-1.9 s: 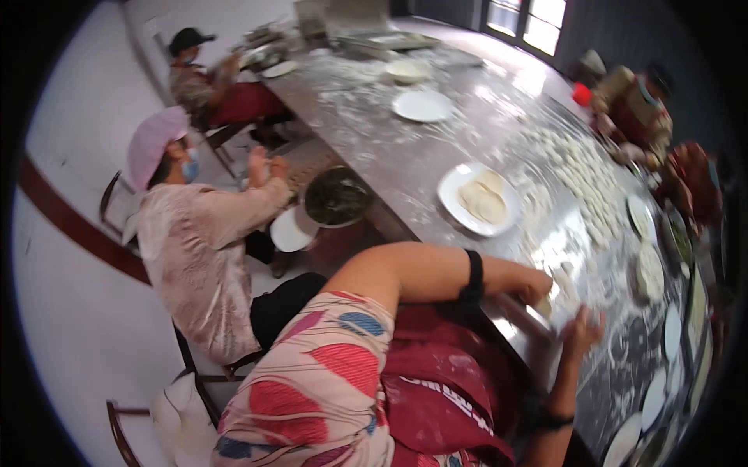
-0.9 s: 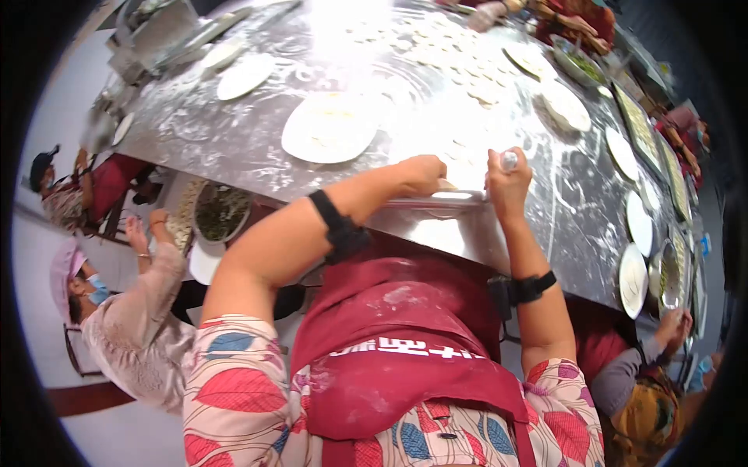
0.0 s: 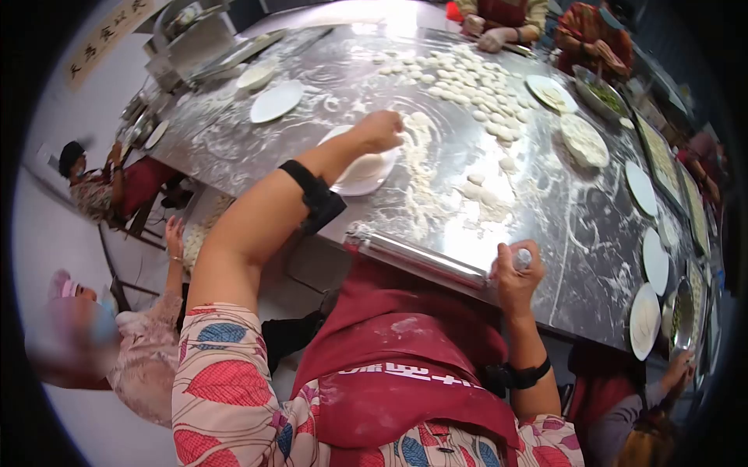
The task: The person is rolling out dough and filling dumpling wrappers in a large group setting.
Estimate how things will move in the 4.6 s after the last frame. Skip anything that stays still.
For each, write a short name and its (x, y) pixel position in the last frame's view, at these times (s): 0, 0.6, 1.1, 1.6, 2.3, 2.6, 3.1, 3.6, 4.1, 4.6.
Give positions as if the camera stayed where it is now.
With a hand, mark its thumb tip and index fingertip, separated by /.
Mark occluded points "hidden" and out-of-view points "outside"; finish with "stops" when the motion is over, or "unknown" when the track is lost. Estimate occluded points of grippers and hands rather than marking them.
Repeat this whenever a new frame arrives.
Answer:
steel rolling pin: (427, 259) (442, 261) (438, 261) (446, 258) (446, 245) (451, 236) (454, 242) (448, 251) (444, 247) (457, 241)
round dough wrapper: (392, 196) (334, 167) (334, 167) hidden hidden hidden hidden hidden hidden hidden
round dough wrapper: hidden (482, 193) (450, 236) (454, 243) (465, 233) (473, 211) (466, 221) (470, 229) (464, 228) (469, 215)
left hand: (400, 143)/(399, 132) (481, 189)/(476, 170) (453, 230)/(455, 223) (449, 238)/(450, 233) (457, 228)/(457, 224) (459, 233)/(450, 222) (452, 224)/(453, 222) (453, 226)/(455, 225) (451, 227)/(454, 225) (463, 232)/(463, 225)
right hand: (502, 245)/(508, 254) (500, 244)/(508, 253) (501, 236)/(507, 245) (503, 226)/(509, 237) (502, 205)/(508, 215) (501, 195)/(503, 200) (501, 198)/(506, 206) (501, 211)/(506, 219) (500, 207)/(506, 218) (503, 208)/(507, 211)

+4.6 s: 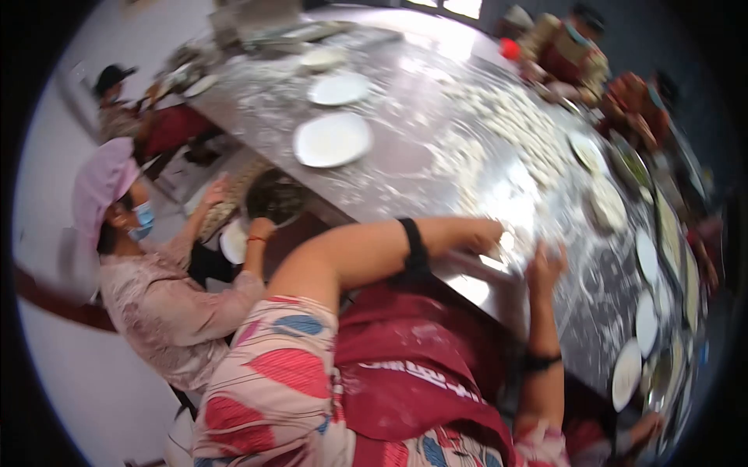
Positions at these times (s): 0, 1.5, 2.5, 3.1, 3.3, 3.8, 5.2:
steel rolling pin: (491, 266) (473, 283) (462, 274) (472, 281) (476, 284) (481, 272) (489, 262)
white square plate: (333, 139) (333, 139) (361, 145) (420, 164) stops
round dough wrapper: (505, 245) (484, 260) (424, 171) stops
round dough wrapper: hidden hidden hidden (503, 228) (502, 233) (484, 255) (497, 257)
left hand: (499, 259)/(498, 253) (483, 247)/(485, 241) (335, 158)/(324, 146) (502, 226)/(507, 213) (503, 237)/(505, 221) (490, 254)/(492, 251) (494, 252)/(492, 248)
right hand: (538, 247)/(540, 249) (533, 279)/(537, 288) (535, 275)/(538, 285) (531, 277)/(536, 287) (530, 278)/(535, 288) (537, 255)/(541, 264) (536, 242)/(541, 249)

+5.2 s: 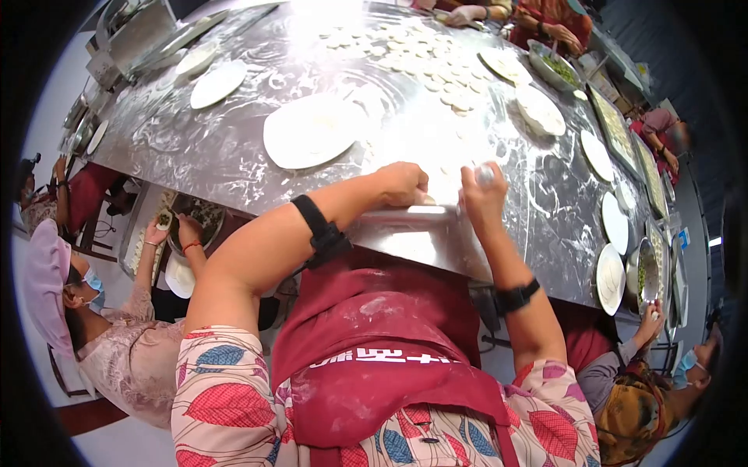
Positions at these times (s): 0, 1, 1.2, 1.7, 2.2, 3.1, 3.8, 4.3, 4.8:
steel rolling pin: (415, 211) (404, 236) (408, 199) (411, 206) (406, 206) (407, 241) (404, 230) (412, 209) (411, 213)
round dough wrapper: (427, 200) (422, 204) (423, 187) (429, 195) (424, 194) (305, 121) stops
round dough wrapper: hidden hidden hidden hidden hidden (445, 167) (410, 210) (420, 199) (421, 200)
left hand: (419, 198)/(416, 193) (411, 201)/(409, 197) (417, 192)/(415, 188) (421, 195)/(420, 192) (418, 194)/(413, 191) (441, 162)/(436, 151) (415, 202)/(415, 196) stops
right hand: (463, 173)/(471, 179) (469, 201)/(476, 209) (461, 156)/(468, 163) (463, 162)/(470, 167) (464, 167)/(469, 170) (465, 220)/(475, 229) (468, 196)/(476, 204) (464, 173)/(472, 180) (465, 176)/(472, 183)

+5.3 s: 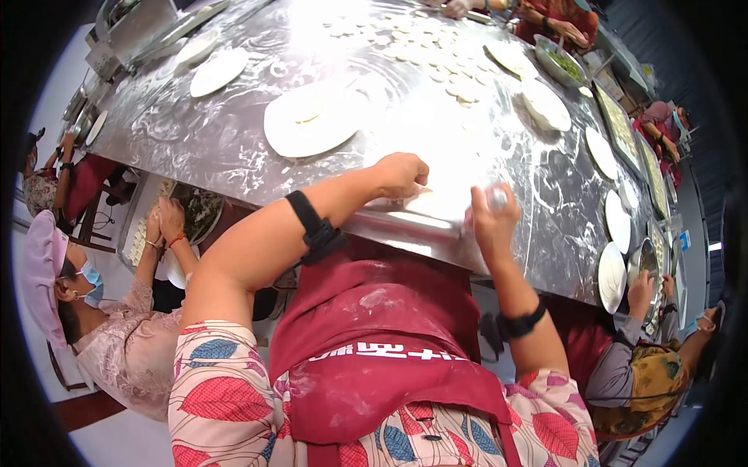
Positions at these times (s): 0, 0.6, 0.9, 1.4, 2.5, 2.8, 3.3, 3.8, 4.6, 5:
steel rolling pin: (411, 221) (415, 210) (409, 227) (411, 225) (413, 191) (405, 233) (393, 212) (420, 188) (410, 183) (407, 179)
round dough wrapper: (423, 195) (429, 194) (427, 201) (427, 200) (426, 178) (413, 202) (314, 126) stops
bunch of dough rounds: hidden hidden hidden hidden hidden hidden (460, 82) (460, 82) (463, 90) (430, 121)
left hand: (420, 189)/(419, 184) (421, 188)/(415, 188) (418, 194)/(414, 191) (414, 194)/(416, 192) (418, 186)/(414, 183) (408, 188)/(408, 183) (346, 143)/(343, 123) (391, 210)/(401, 182) (381, 197)/(394, 182) (389, 201)/(393, 177)
right hand: (473, 184)/(481, 193) (472, 167)/(478, 174) (474, 190)/(481, 196) (474, 190)/(481, 195) (468, 151)/(474, 156) (475, 210)/(482, 220) (472, 180)/(477, 186) (520, 59)/(523, 54) (454, 61)/(459, 51) (420, 94)/(419, 74)

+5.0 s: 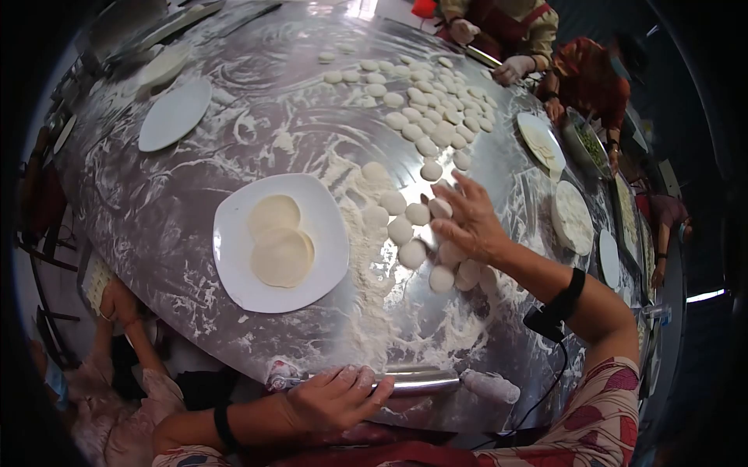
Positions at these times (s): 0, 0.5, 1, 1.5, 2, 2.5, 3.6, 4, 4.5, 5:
steel rolling pin: (403, 382) (396, 378) (394, 390) (398, 393) (395, 381) (394, 397) (411, 426) (403, 422) (410, 409) (401, 422)
bunch of dough rounds: (438, 237) (443, 260) stops
bunch of dough rounds: (430, 128) (424, 130) (438, 210) (452, 220) stops
bunch of dough rounds: (423, 99) (423, 99) (423, 99) (423, 99) (430, 117) (455, 193) stops
round dough wrapper: hidden hidden hidden hidden hidden hidden (429, 306) (413, 369) (415, 373) (400, 378)
left hand: (377, 408)/(386, 379) (367, 388)/(384, 377) (362, 402)/(382, 384) (369, 400)/(385, 388) (366, 391)/(384, 380) (363, 404)/(382, 391) (417, 353)/(418, 325) (420, 368)/(413, 356) (413, 373)/(413, 364) (404, 372)/(406, 360)
right hand: (437, 216)/(440, 179) (397, 110)/(408, 88) (420, 241)/(419, 197) (443, 152)/(450, 114) (402, 105)/(403, 91) (497, 243)/(491, 212) (475, 425)/(489, 421) (477, 415)/(487, 420) (488, 384)/(496, 386) (483, 394)/(492, 398)

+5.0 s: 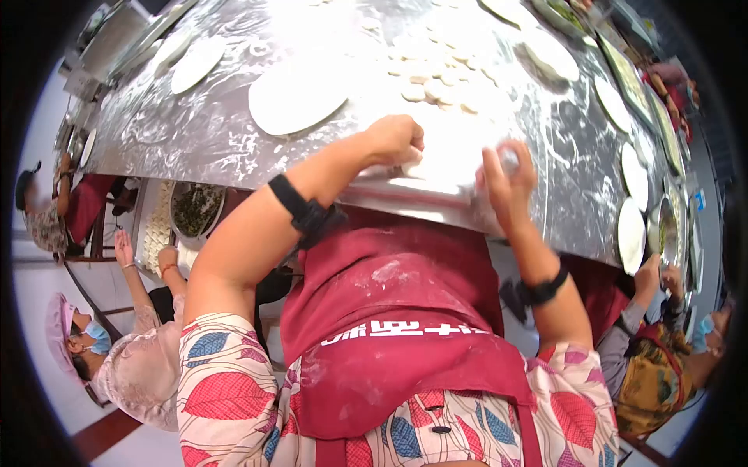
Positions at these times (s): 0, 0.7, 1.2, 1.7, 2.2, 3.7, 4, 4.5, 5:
steel rolling pin: (418, 193) (414, 176) (409, 197) (416, 189) (418, 174) (394, 189) (400, 192) (402, 191) (415, 183)
round dough wrapper: (415, 167) (424, 157) (421, 163) (425, 162) (432, 154) (334, 87) (294, 83) stops
round dough wrapper: hidden hidden hidden hidden hidden (376, 72) (376, 72) (391, 84) (415, 158)
left hand: (415, 157)/(415, 149) (417, 154)/(414, 149) (414, 158)/(412, 156) (420, 157)/(413, 155) (421, 154)/(420, 147) (325, 83)/(318, 78) (356, 81)/(356, 72) (390, 91)/(388, 71) (419, 154)/(419, 149)
right hand: (484, 146)/(495, 149) (481, 131)/(492, 133) (486, 153)/(496, 155) (484, 144)/(494, 146) (480, 126)/(490, 129) (487, 165)/(497, 168) (488, 164)/(498, 166) (487, 164)/(498, 165) (485, 138)/(495, 140)

